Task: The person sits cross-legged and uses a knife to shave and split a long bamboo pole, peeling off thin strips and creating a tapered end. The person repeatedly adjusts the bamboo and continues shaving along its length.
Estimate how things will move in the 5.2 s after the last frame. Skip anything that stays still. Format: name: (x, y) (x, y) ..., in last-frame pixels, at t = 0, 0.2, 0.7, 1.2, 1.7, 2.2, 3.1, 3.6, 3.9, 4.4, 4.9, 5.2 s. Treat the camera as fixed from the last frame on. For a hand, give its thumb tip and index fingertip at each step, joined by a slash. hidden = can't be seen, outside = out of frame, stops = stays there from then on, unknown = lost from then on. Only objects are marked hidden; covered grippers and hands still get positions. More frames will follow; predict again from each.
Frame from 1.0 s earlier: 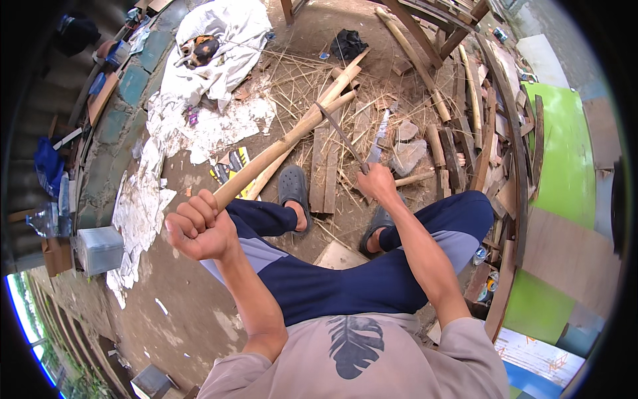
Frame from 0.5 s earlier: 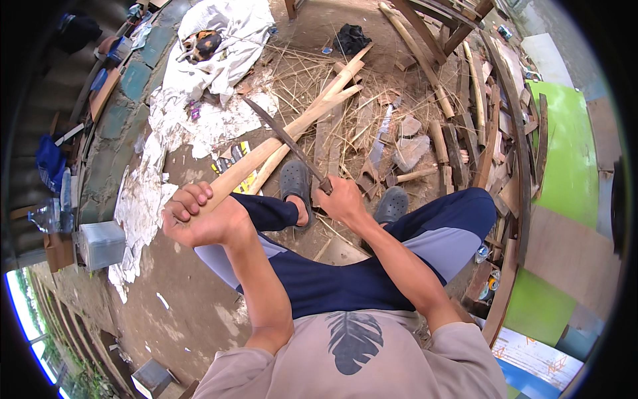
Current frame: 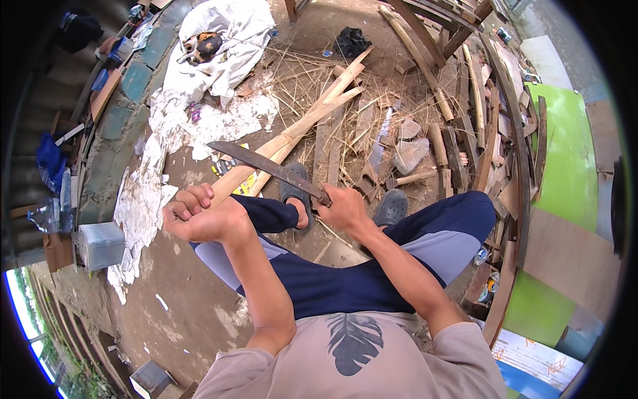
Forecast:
long machete knife: (271, 169) (314, 137) (281, 155) (291, 147) (316, 135) (286, 153) (290, 151) (331, 136) (276, 145) (298, 139) (302, 152) (273, 185)
split bamboo strip: (275, 147) (275, 145) (280, 144) (283, 143) (288, 143) (287, 142) (290, 142) (294, 141) (301, 139) (300, 143) (293, 155) (295, 156)
left hand: (165, 210)/(187, 220) (168, 210)/(190, 221) (170, 209)/(195, 221) (175, 211)/(199, 224) (186, 206)/(206, 221) (188, 206)/(208, 220) (184, 205)/(204, 220) (187, 222)/(205, 211) (188, 217)/(198, 193) (173, 235)/(221, 202) (197, 209)/(230, 211) (197, 210)/(231, 212)
right hand: (323, 199)/(329, 197) (339, 184)/(345, 185) (327, 187)/(334, 186) (331, 187)/(340, 186) (340, 180)/(347, 181) (324, 188)/(330, 185) (329, 186)/(336, 186) (343, 176)/(348, 178) (319, 197)/(324, 193) (333, 193)/(340, 188) (337, 207)/(344, 204) (332, 222)/(337, 217)

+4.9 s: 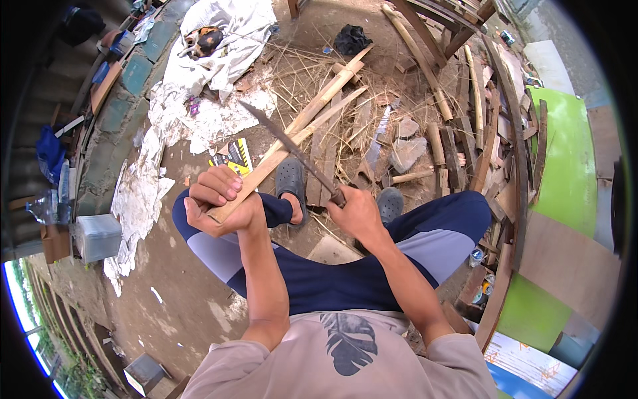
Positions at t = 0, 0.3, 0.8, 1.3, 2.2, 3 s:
long machete knife: (294, 149) (265, 182) (295, 163) (268, 186) (308, 148) (306, 143)
right hand: (329, 204)/(336, 201) (323, 220)/(329, 214) (338, 214)/(346, 210) (321, 227)/(329, 221) (345, 192)/(353, 194) (343, 188)/(350, 186)

